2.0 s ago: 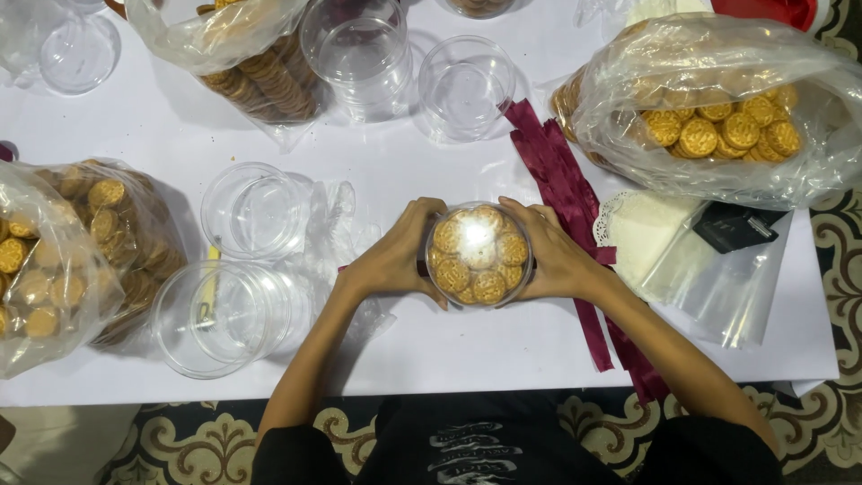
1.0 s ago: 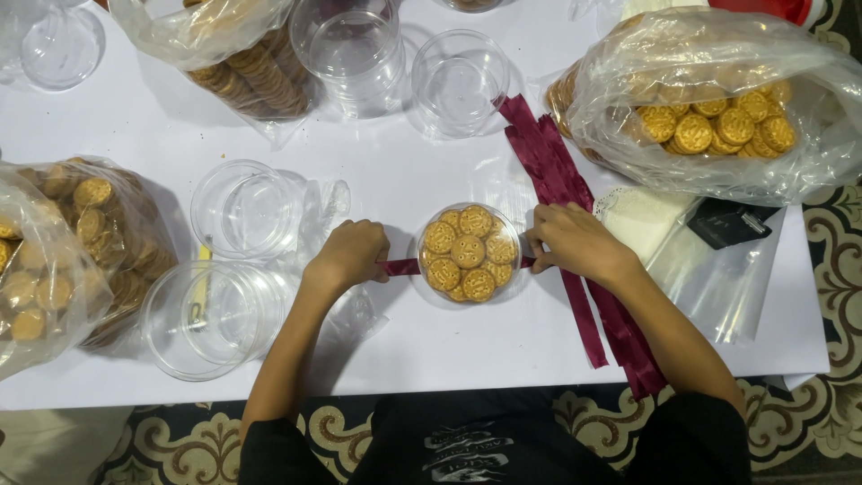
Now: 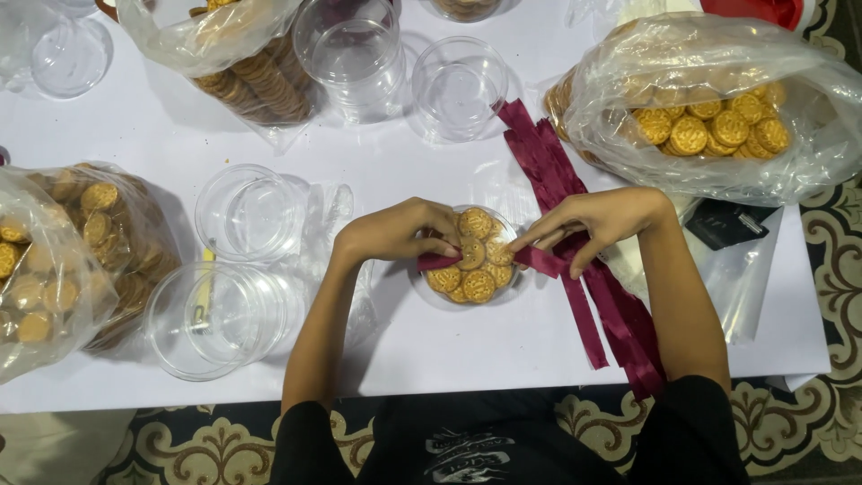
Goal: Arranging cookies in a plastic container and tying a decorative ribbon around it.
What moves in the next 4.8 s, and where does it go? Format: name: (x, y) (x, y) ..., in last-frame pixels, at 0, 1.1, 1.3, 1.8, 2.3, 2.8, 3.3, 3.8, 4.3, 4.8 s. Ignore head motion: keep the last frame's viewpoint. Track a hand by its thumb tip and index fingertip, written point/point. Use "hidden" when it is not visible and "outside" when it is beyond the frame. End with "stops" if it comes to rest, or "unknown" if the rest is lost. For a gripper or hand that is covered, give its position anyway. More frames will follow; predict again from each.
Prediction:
maroon satin ribbon: (440, 259) (441, 251) (441, 251) (473, 253) (472, 256) (474, 254) (473, 253) (474, 252) (470, 253) (485, 248)
left hand: (451, 257)/(458, 252) (455, 246)/(464, 240) (456, 247)/(465, 240) (471, 252)/(475, 243) (469, 259)/(476, 242) (463, 262)/(475, 249) (461, 260)/(478, 239) (462, 258)/(467, 239) (462, 262)/(479, 254) (464, 259)/(481, 250)
right hand: (569, 280)/(508, 246) (538, 237)/(530, 245) (528, 233)/(515, 233) (501, 249)/(493, 238) (493, 255)/(489, 243) (493, 253)/(489, 241) (492, 255)/(485, 241) (489, 257)/(492, 237) (490, 259)/(497, 242) (567, 251)/(561, 232)

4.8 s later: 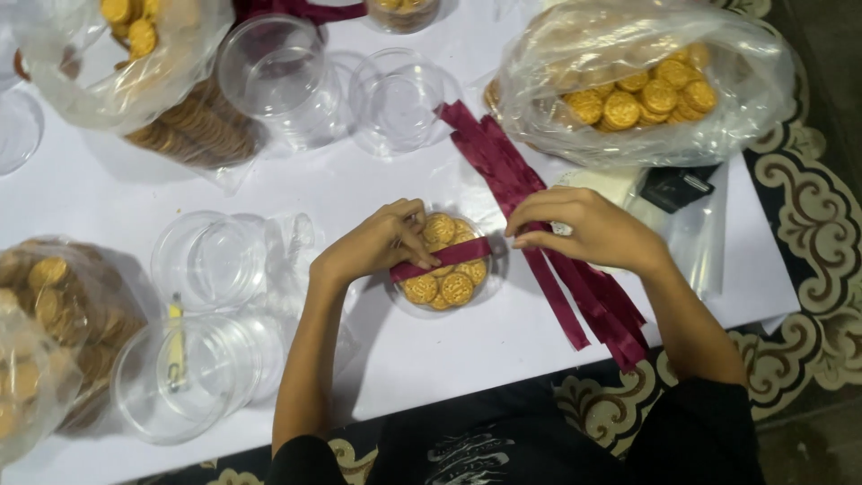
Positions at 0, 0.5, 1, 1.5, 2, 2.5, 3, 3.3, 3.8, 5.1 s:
maroon satin ribbon: (443, 257) (460, 254) (461, 255) (461, 255) (460, 255) (461, 255) (460, 255) (460, 255) (457, 254) (430, 263)
right hand: (520, 247)/(512, 230) (743, 159)/(761, 147) (747, 149)/(763, 146) (749, 156)/(771, 159) (733, 171)/(758, 176) (730, 192)/(753, 196) (705, 198)/(726, 203) (702, 200)/(723, 210) (694, 221)/(718, 202) (437, 237)/(429, 190)

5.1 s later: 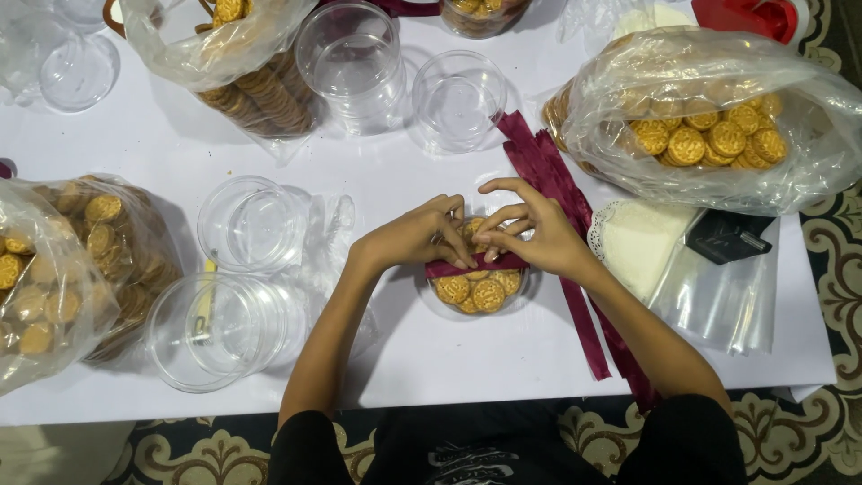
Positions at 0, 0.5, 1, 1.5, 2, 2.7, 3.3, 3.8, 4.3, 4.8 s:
right hand: (485, 241)/(483, 194) (496, 253)/(489, 204) (482, 271)/(464, 226) (486, 268)/(470, 222) (488, 266)/(481, 255) (488, 280)/(476, 259) (483, 279)/(473, 250) (483, 281)/(492, 259) (486, 279)/(478, 265) (488, 276)/(482, 262)

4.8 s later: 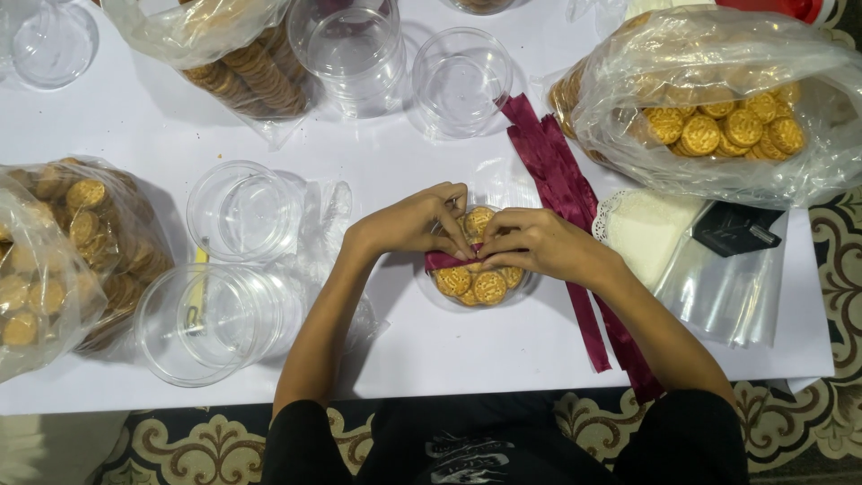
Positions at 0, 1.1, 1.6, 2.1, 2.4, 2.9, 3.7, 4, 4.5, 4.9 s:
left hand: (459, 264)/(475, 251) (461, 263)/(476, 246) (459, 262)/(472, 243) (467, 250)/(445, 223) (469, 241)/(456, 216) (477, 249)/(464, 212) (473, 258)/(469, 207) (475, 260)/(467, 209) (474, 252)/(471, 209) (472, 251)/(462, 205)
right hand: (491, 267)/(484, 252) (491, 269)/(484, 259) (488, 264)/(476, 261) (489, 303)/(481, 272) (494, 300)/(486, 277) (503, 310)/(486, 276) (490, 294)/(485, 269) (497, 293)/(479, 266) (494, 281)/(479, 260) (475, 260)/(488, 230)

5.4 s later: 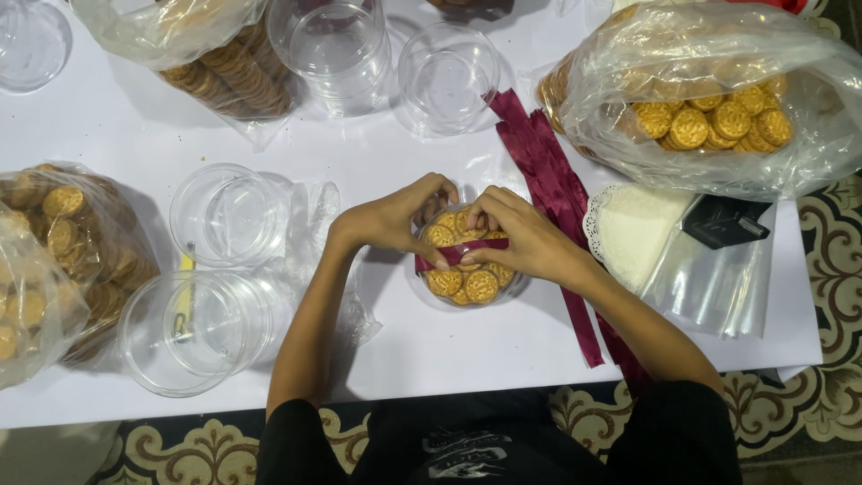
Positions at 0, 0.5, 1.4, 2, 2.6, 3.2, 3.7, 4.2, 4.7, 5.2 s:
maroon satin ribbon: (461, 251) (460, 252) (464, 238) (461, 243) (459, 241) (460, 246) (464, 244) (471, 243) (491, 243) (493, 242)
left hand: (438, 269)/(453, 204) (408, 296)/(445, 203) (420, 258)/(438, 205) (425, 211)/(434, 195) (443, 225)/(438, 175) (446, 262)/(462, 186) (455, 257)/(462, 186) (452, 260)/(468, 241) (468, 257)/(486, 243) (470, 256)/(488, 243)
right hand: (464, 266)/(476, 228) (489, 332)/(448, 206) (489, 305)/(453, 198) (488, 306)/(453, 201) (485, 304)/(448, 207) (477, 311)/(443, 209) (467, 259)/(455, 190) (551, 256)/(547, 226) (807, 199)/(802, 201) (803, 196)/(781, 208)

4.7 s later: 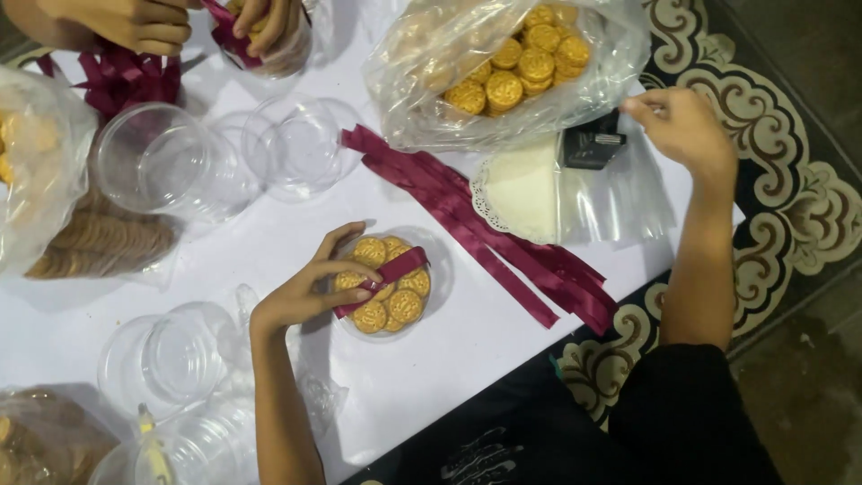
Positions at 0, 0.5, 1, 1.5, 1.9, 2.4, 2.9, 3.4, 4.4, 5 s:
maroon satin ribbon: (382, 279) (385, 277) (386, 277) (383, 277) (384, 277) (383, 276) (381, 275) (354, 296) stops
left hand: (367, 302)/(378, 282) (370, 300)/(380, 280) (370, 300)/(381, 280) (369, 300)/(380, 281) (369, 300)/(381, 281) (370, 301)/(380, 281) (367, 300)/(378, 281) (351, 314)/(359, 287) (353, 316)/(348, 241) (354, 312)/(347, 242)
right hand: (627, 102)/(630, 104) (621, 103)/(615, 119) (615, 133)/(611, 137) (610, 138)/(606, 140) (605, 151)/(603, 144) (595, 156)/(595, 148) (609, 175)/(612, 167) (374, 288)/(346, 269) (351, 286)/(352, 278) (355, 295)/(351, 278)

